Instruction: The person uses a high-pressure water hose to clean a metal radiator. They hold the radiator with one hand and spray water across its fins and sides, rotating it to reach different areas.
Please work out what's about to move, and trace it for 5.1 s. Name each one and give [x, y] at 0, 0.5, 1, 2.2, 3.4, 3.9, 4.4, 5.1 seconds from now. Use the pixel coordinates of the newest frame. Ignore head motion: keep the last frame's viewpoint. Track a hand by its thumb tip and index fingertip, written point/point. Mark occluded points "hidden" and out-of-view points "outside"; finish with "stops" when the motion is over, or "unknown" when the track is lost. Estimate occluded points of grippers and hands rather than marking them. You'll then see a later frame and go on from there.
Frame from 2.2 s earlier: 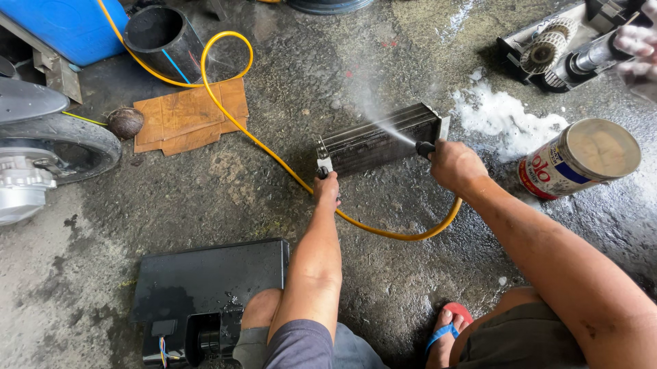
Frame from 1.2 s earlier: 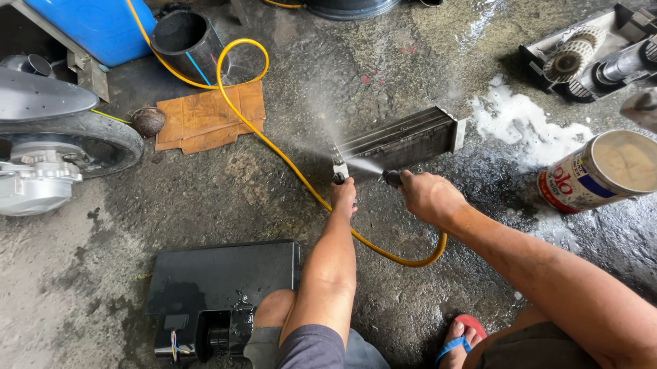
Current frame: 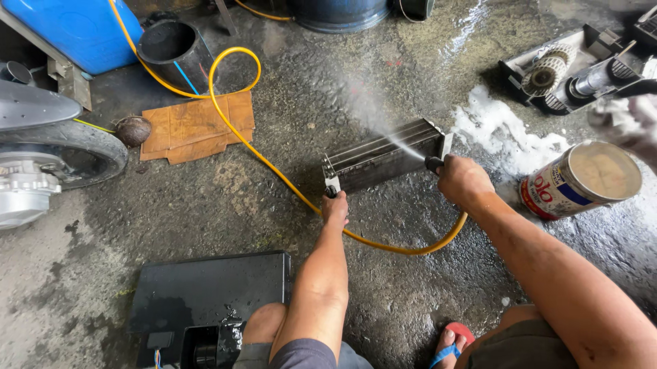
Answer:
yellow hose with black spray nozzle: [433, 164] [453, 159] [459, 163] [429, 165] [450, 164] [419, 171] [394, 179] [384, 184]
right hand: [441, 171]/[447, 177] [457, 164]/[465, 169] [466, 168]/[471, 173] [437, 173]/[443, 178] [459, 170]/[461, 173] [428, 176]/[432, 183] [402, 183]/[404, 184] [395, 192]/[395, 191]

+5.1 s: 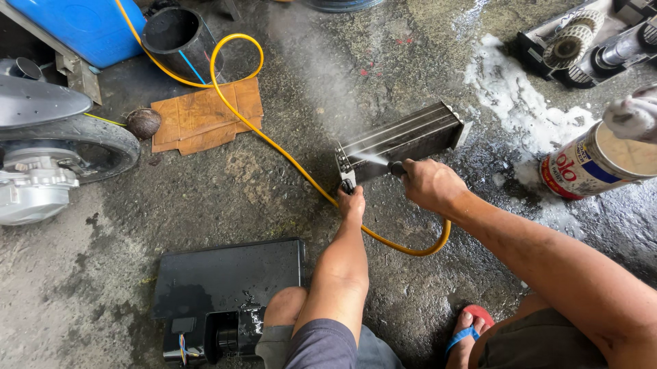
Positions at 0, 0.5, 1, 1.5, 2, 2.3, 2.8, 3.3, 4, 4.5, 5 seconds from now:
finned metal radiator: [400, 142] [399, 136] [395, 134] stops
yellow hose with black spray nozzle: [397, 168] [399, 184] [395, 178] [388, 172] [389, 174] [391, 180] [435, 161] [474, 149] [482, 136] [478, 157] [478, 153]
left hand: [358, 184]/[340, 182] [351, 174]/[343, 182] [346, 168]/[342, 177] [344, 169]/[340, 176] [345, 167]/[341, 176] [344, 167]/[347, 177] [343, 157]/[348, 168] [340, 159]/[343, 169] [339, 160]/[343, 170] stops
right hand: [408, 175]/[408, 175] [413, 187]/[412, 187] [404, 182]/[407, 186] [400, 180]/[402, 182] [401, 181]/[404, 184] [404, 186]/[405, 187] [440, 163]/[443, 166] [483, 154]/[483, 154] [490, 144]/[497, 143] [487, 163]/[493, 169] [481, 158]/[495, 164]

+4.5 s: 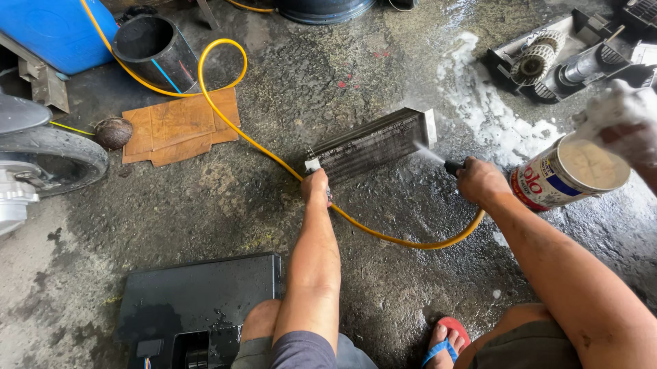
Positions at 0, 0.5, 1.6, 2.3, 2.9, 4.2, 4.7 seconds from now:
yellow hose with black spray nozzle: [454, 168] [453, 164] [461, 154] [459, 155] [461, 154] [388, 180] [385, 186]
left hand: [321, 170]/[324, 181] [322, 173]/[325, 184] [332, 180]/[330, 189] [335, 188]/[323, 191] stops
right hand: [462, 174]/[468, 180] [456, 169]/[469, 175] [458, 156]/[479, 174] [455, 158]/[474, 174] [458, 158]/[475, 171] [390, 187]/[406, 198] [387, 194]/[406, 202]

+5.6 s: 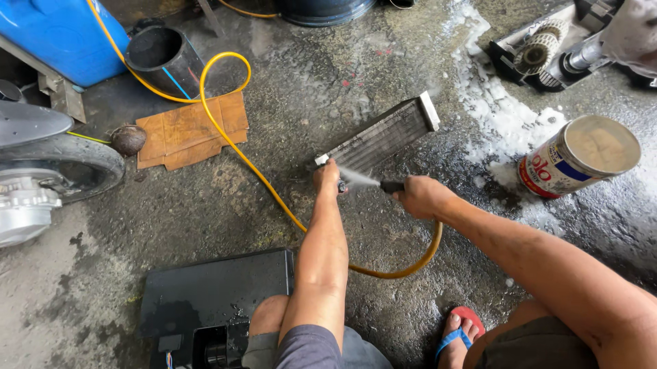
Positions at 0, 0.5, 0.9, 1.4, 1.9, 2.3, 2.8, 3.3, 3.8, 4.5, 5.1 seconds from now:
finned metal radiator: [380, 137] [376, 136] [377, 137] [377, 139] [377, 140] [372, 141] [367, 142] [365, 143] [358, 144] [363, 140] [362, 139]
yellow hose with black spray nozzle: [391, 187] [386, 184] [398, 172] [440, 153] [465, 148] [447, 168] [462, 154] [411, 189] [454, 153] [396, 192] [408, 194]
left hand: [331, 155]/[338, 170] [325, 158]/[333, 173] [325, 158]/[333, 173] [325, 156]/[333, 174] [336, 167]/[319, 173] [335, 161]/[336, 164] [346, 168]/[311, 156] [331, 173]/[302, 159] [316, 166]/[286, 152] stops
right hand: [395, 195]/[411, 204] [387, 192]/[403, 198] [401, 180]/[414, 190] [442, 164]/[448, 175] [465, 156]/[478, 165] [450, 174]/[465, 176] [461, 164]/[473, 171] [415, 196]/[422, 191] [452, 162]/[464, 170] [398, 198]/[407, 205] [408, 201]/[422, 212]

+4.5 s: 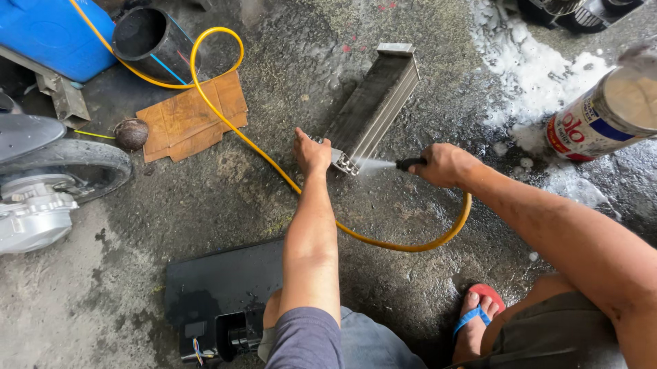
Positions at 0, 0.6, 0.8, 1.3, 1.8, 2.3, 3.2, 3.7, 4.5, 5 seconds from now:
finned metal radiator: [372, 109] [371, 107] [371, 107] [342, 108] [296, 124] [284, 91] [316, 97] [300, 99] [319, 73] [316, 79]
yellow hose with black spray nozzle: [409, 164] [421, 165] [408, 184] [479, 134] [430, 132] [406, 118] [428, 115] [382, 81] [436, 128] [405, 68]
left hand: [327, 140]/[295, 129] [324, 136]/[294, 127] [324, 135]/[295, 125] [310, 62]/[291, 68] [263, 82]/[249, 103] [233, 77]/[256, 92] [254, 63]/[268, 68] [247, 74]/[241, 86] [270, 56]/[256, 72] [261, 61]/[257, 74]
right hand: [411, 170]/[421, 177] [421, 173]/[438, 183] [410, 194]/[427, 195] [477, 145]/[497, 154] [426, 145]/[450, 155] [407, 135]/[424, 129] [431, 122]/[442, 128] [388, 99]/[388, 84] [430, 129]/[442, 127] [414, 85]/[410, 70]

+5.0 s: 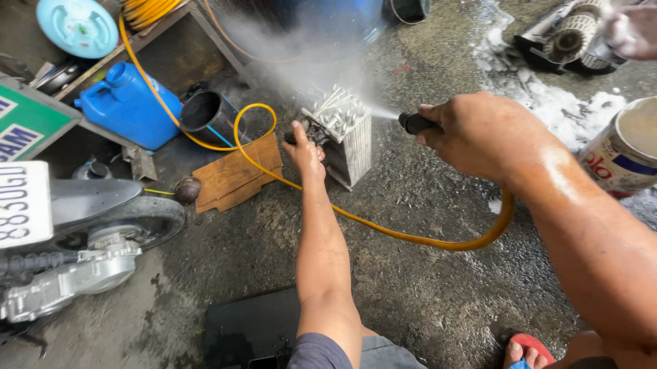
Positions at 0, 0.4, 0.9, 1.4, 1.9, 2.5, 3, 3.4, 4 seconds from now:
finned metal radiator: [343, 134] [344, 134] [335, 136] [303, 155] [320, 164] [329, 160] [324, 165] [329, 184] [313, 157]
yellow hose with black spray nozzle: [415, 123] [402, 129] [437, 120] [420, 157] [447, 142] [457, 151] [442, 131] [428, 138] [450, 139]
left hand: [294, 124]/[291, 134] [306, 130]/[293, 137] [285, 129]/[273, 138] [240, 165]/[253, 167] [252, 167]/[264, 171] [264, 152]/[272, 155] [261, 156]/[269, 154] [263, 159]/[269, 152] [245, 164]/[255, 168]
right hand: [423, 137]/[420, 124] [407, 146]/[408, 127] [443, 134]/[442, 113] [429, 170]/[420, 150] [454, 155]/[448, 144] [467, 153]/[461, 138] [452, 148]/[441, 129] [437, 151]/[428, 129] [460, 145]/[456, 135]

